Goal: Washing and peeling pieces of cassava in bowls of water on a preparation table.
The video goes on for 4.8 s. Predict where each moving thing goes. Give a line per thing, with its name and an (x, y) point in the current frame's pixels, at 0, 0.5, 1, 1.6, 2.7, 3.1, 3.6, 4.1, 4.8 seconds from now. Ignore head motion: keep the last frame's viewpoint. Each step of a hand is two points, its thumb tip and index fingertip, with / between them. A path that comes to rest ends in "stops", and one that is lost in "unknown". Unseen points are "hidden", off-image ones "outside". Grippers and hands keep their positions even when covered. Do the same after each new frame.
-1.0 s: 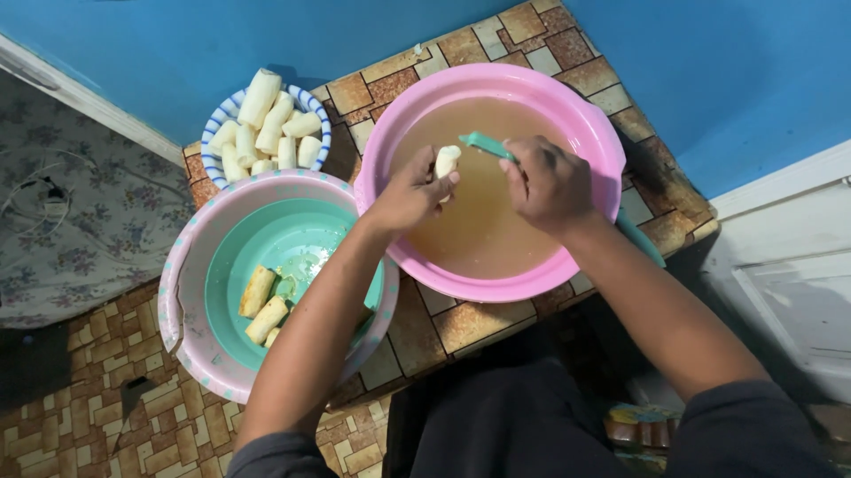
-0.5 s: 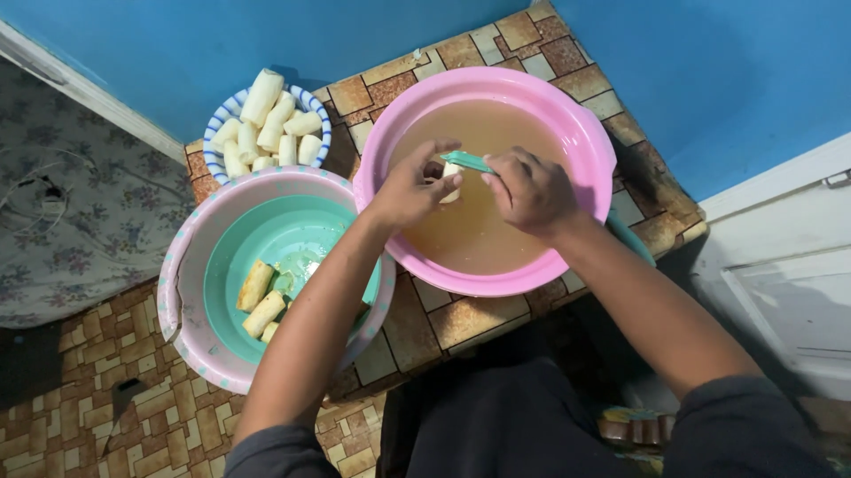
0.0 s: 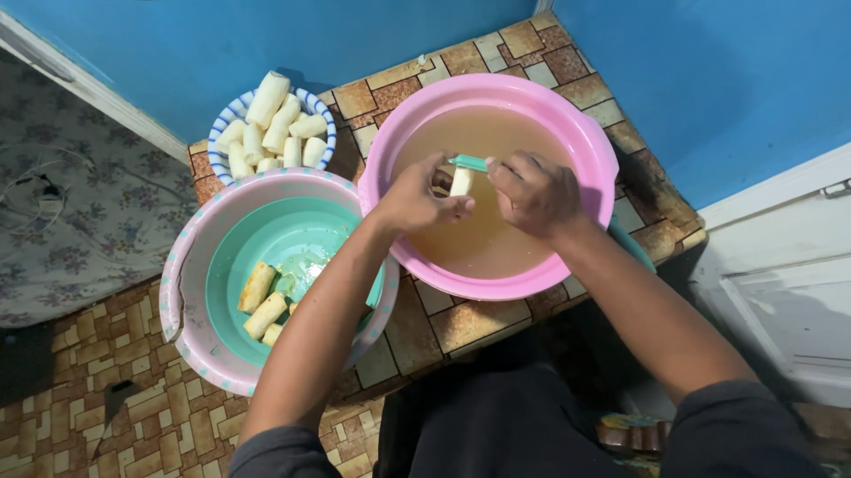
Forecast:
peeled white cassava piece: (461, 183) (461, 182) (464, 187) (455, 176) (436, 159) (453, 173) (462, 190) (452, 172) (448, 186)
teal vegetable peeler: (476, 165) (470, 177) (478, 166) (507, 143) (506, 159) (479, 171) (474, 167) (507, 154) (551, 147)
left hand: (467, 203)/(460, 156) (466, 203)/(451, 155) (466, 204)/(448, 155) (457, 193)/(447, 170) (435, 178)/(438, 126) (454, 202)/(459, 140) (461, 218)/(477, 159) (453, 183)/(461, 162) (441, 204)/(455, 171)
right hand: (499, 170)/(499, 177) (487, 184)/(494, 188) (500, 178)/(510, 185) (518, 157)/(522, 156) (519, 171)/(517, 158) (493, 178)/(490, 175) (495, 182)/(496, 180) (525, 163)/(528, 167) (570, 158)/(563, 146)

